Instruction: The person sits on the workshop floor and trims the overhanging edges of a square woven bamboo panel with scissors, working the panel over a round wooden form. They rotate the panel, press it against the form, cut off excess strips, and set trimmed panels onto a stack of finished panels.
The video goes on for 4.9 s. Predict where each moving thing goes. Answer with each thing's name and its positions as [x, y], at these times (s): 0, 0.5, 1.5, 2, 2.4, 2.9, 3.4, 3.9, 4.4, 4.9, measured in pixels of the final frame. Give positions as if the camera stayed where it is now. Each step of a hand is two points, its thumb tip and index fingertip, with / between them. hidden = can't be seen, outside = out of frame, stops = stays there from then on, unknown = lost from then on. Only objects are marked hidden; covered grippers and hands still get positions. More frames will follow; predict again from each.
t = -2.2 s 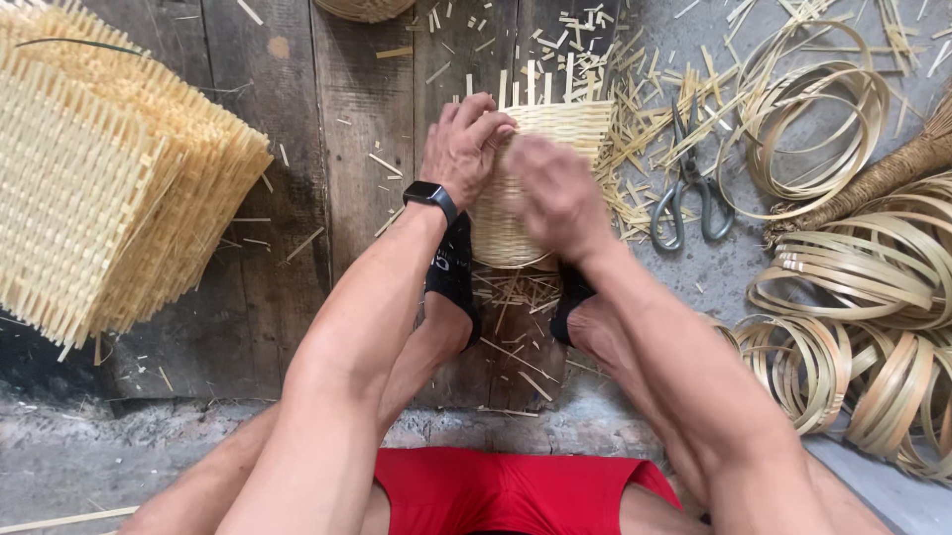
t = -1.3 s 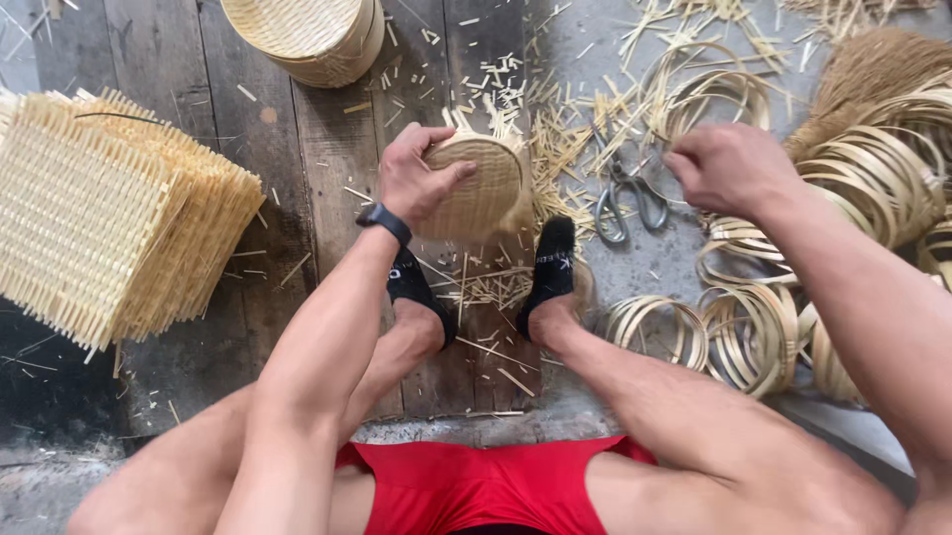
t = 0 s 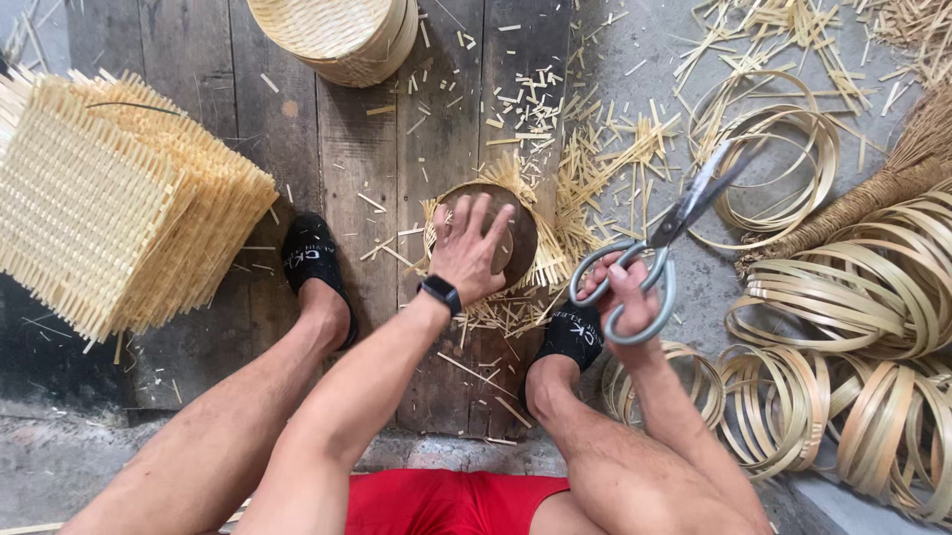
large metal scissors: [665, 233] [598, 269] [582, 234] [585, 238] [578, 232] [584, 226] [582, 224] [577, 231] [583, 224] [591, 226]
round wooden form: [485, 238] [482, 236] [490, 244] [495, 244] [497, 241] [498, 245] [500, 240] stops
left hand: [502, 277]/[500, 200] [492, 279]/[488, 206] [509, 287]/[528, 231] [536, 273]/[482, 213] [518, 275]/[515, 224] [507, 282]/[528, 241] [534, 266]/[494, 205] [515, 284]/[525, 212] [531, 274]/[522, 204] [517, 285]/[539, 225]
right hand: [617, 273]/[607, 268] [572, 293]/[608, 297] [617, 252]/[625, 240] [606, 254]/[627, 244] [609, 251]/[621, 242] [602, 246]/[628, 237] [597, 249]/[610, 228] [593, 241]/[612, 217] [604, 235]/[624, 240] [625, 233]/[634, 239]

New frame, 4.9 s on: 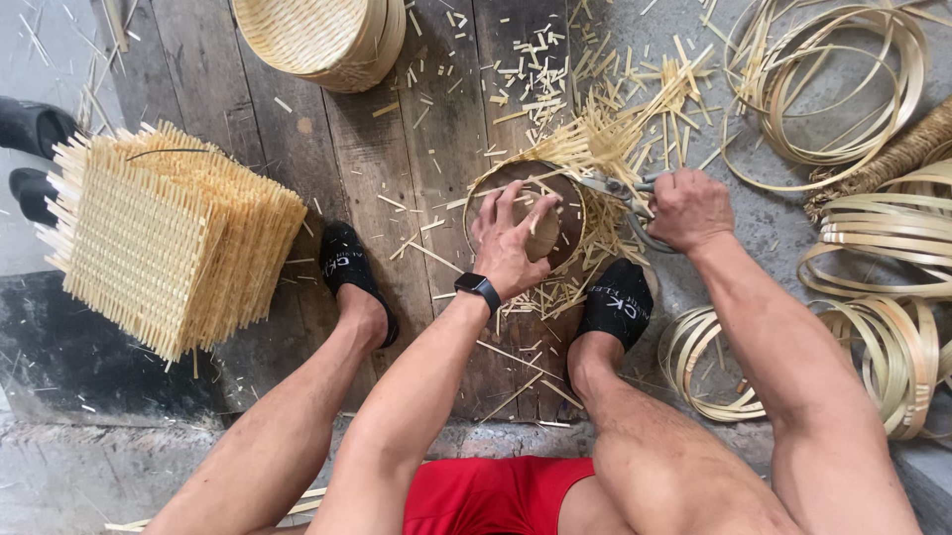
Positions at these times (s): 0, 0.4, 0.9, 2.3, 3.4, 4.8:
large metal scissors: [620, 190] [622, 192] [621, 191] [697, 129] [664, 171] [664, 171]
round wooden form: [525, 220] [522, 220] [522, 225] [514, 226] [537, 231] [556, 236]
left hand: [541, 265]/[554, 199] [532, 274]/[554, 201] [525, 276]/[556, 211] [485, 167]/[453, 158] [482, 195]/[478, 195] [518, 241]/[514, 213]
right hand: [658, 192]/[670, 197] [636, 201]/[663, 196] [651, 203]/[664, 190] [675, 156]/[715, 163] [589, 233]/[591, 230] [541, 245]/[571, 205]

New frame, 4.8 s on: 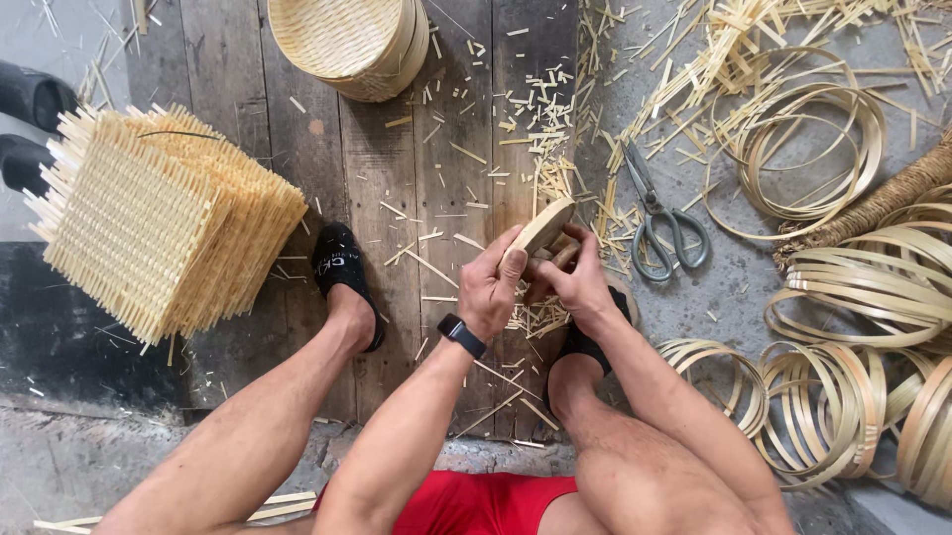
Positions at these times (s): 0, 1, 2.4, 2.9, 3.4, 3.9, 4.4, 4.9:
round wooden form: [553, 256] [557, 319] [535, 233] [502, 227] hidden hidden hidden hidden
woven bamboo panel with rim: [537, 238] [474, 123] [328, 25] stops
square woven bamboo panel: [126, 223] [126, 223] [121, 223] [33, 144] [499, 230] stops
left hand: [520, 255]/[517, 229] [439, 198]/[467, 185] [218, 275]/[141, 215] [18, 196]/[26, 207] [513, 308]/[523, 259] [446, 234]/[438, 225] [409, 206]/[366, 184] [500, 165]/[517, 180]
right hand: [538, 263]/[568, 229] [602, 303]/[570, 291] [576, 248]/[568, 243] [558, 273]/[554, 260] [552, 237]/[556, 226] [548, 238]/[563, 228] [734, 245]/[744, 233] [653, 294]/[638, 262]

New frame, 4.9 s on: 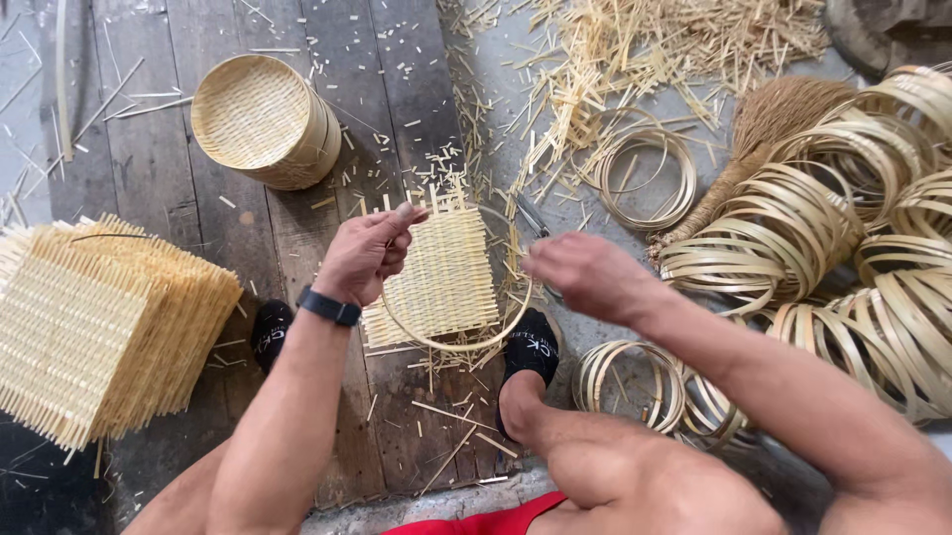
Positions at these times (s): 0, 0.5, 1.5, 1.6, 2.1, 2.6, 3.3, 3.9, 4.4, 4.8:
square woven bamboo panel: [431, 275] [431, 275] [431, 275] [431, 275] [431, 275] [431, 275] [431, 275] [433, 254] [419, 269] [424, 272]
thin bamboo hoop: [454, 276] [462, 307] [409, 265] [411, 267] [423, 274] stops
left hand: [405, 205]/[422, 217] [395, 247]/[383, 271] [328, 250]/[347, 264] [340, 259]/[345, 261] [375, 283]/[366, 278] [378, 281]/[368, 277] [379, 284]/[372, 280] [408, 229]/[412, 221] [403, 223]/[405, 228] [400, 221]/[403, 223]
right hand: [538, 279]/[520, 256] [481, 225]/[510, 264] [471, 235]/[465, 240] [465, 252]/[468, 242] [470, 260]/[471, 250] [471, 259]/[476, 250] [475, 261]/[479, 251] [412, 317]/[389, 271] [414, 225]/[413, 217] [432, 207]/[428, 216]

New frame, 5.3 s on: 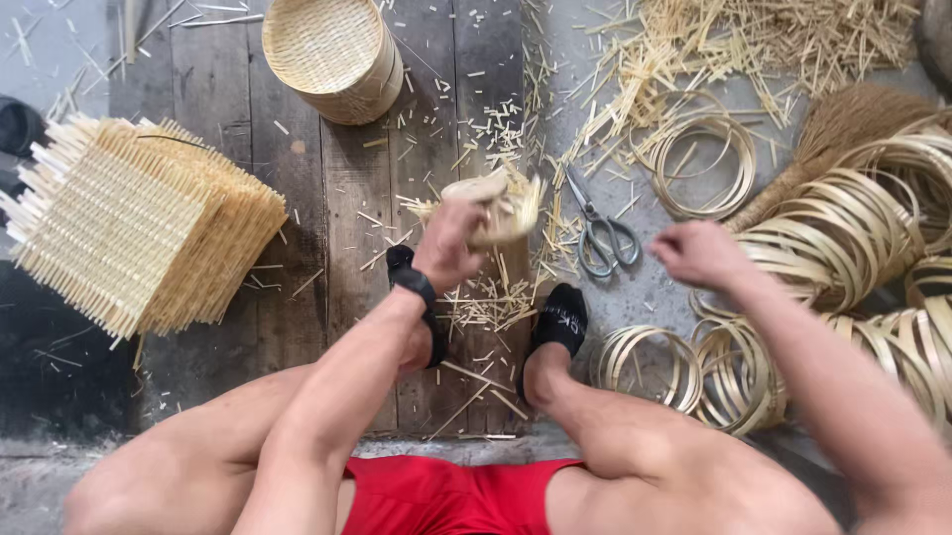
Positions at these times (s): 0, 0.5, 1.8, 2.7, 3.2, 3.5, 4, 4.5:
large metal scissors: [592, 218] [593, 222] [556, 248] [552, 236] [551, 226] [551, 225] [546, 220] [566, 222]
round wooden form: [488, 211] [475, 234] [476, 234] [504, 234] [494, 236] [480, 226] stops
square woven bamboo panel: [494, 207] [478, 234] [478, 233] [505, 234] [494, 235] [480, 226] stops
thin bamboo hoop: [491, 210] [476, 237] [476, 237] [504, 237] [494, 236] [480, 226] stops
left hand: [477, 243]/[476, 221] [504, 244]/[458, 202] [502, 262]/[496, 213] [517, 268]/[514, 220] [507, 274]/[515, 219] [505, 261]/[485, 207] [508, 260]/[469, 204] [507, 257]/[471, 200]
right hand: [651, 248]/[657, 247] [601, 264]/[618, 240] [555, 268]/[584, 248] [574, 256]/[592, 240] [582, 240]/[585, 230] [567, 246]/[586, 225] [565, 237]/[580, 223] [569, 239]/[592, 220]

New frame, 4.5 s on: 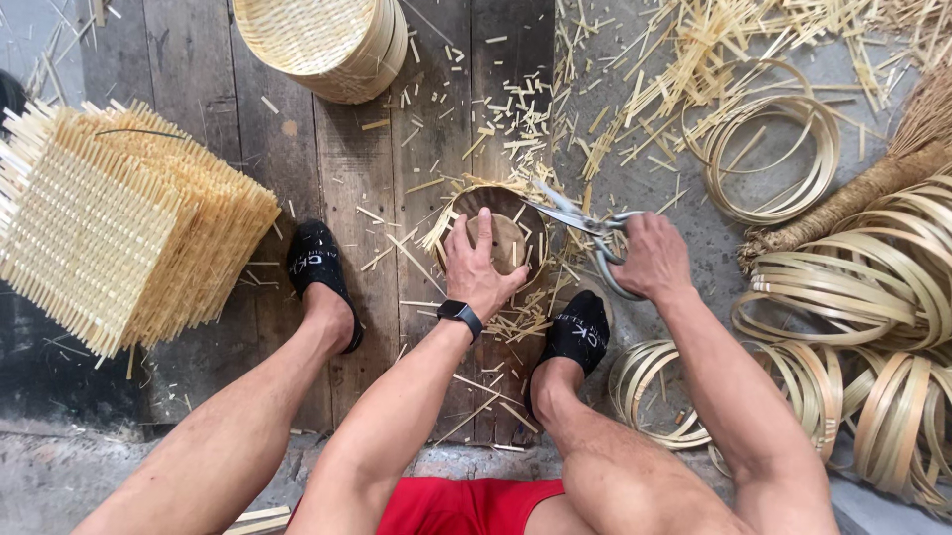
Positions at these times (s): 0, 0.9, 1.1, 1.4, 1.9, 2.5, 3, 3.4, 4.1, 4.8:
large metal scissors: [595, 229] [589, 235] [580, 229] [587, 225] [582, 240] [590, 239] [589, 238] [586, 234] [573, 230] [644, 207]
round wooden form: [492, 238] [502, 244] [507, 246] [504, 251] [503, 255] [505, 256] [501, 255] [501, 253] [505, 259] [506, 263]
square woven bamboo panel: [492, 238] [502, 244] [507, 246] [504, 251] [503, 255] [505, 256] [501, 255] [501, 253] [505, 259] [508, 263]
thin bamboo hoop: [492, 238] [502, 244] [507, 246] [504, 251] [503, 255] [505, 256] [501, 255] [501, 253] [505, 259] [508, 263]
left hand: [522, 271]/[482, 206] [527, 284]/[504, 216] [532, 284]/[511, 214] [513, 289]/[520, 220] [512, 298]/[527, 230] [510, 301]/[520, 231] [528, 289]/[500, 218] [529, 291]/[515, 220] [513, 301]/[525, 228] [494, 208]/[482, 199]
right hand: [597, 252]/[626, 230] [616, 248]/[628, 238] [604, 247]/[624, 229] [605, 250]/[631, 230] [594, 270]/[625, 244] [621, 246]/[630, 240] [611, 249]/[626, 236] [613, 248]/[627, 238] [605, 247]/[616, 232] [602, 249]/[614, 239]

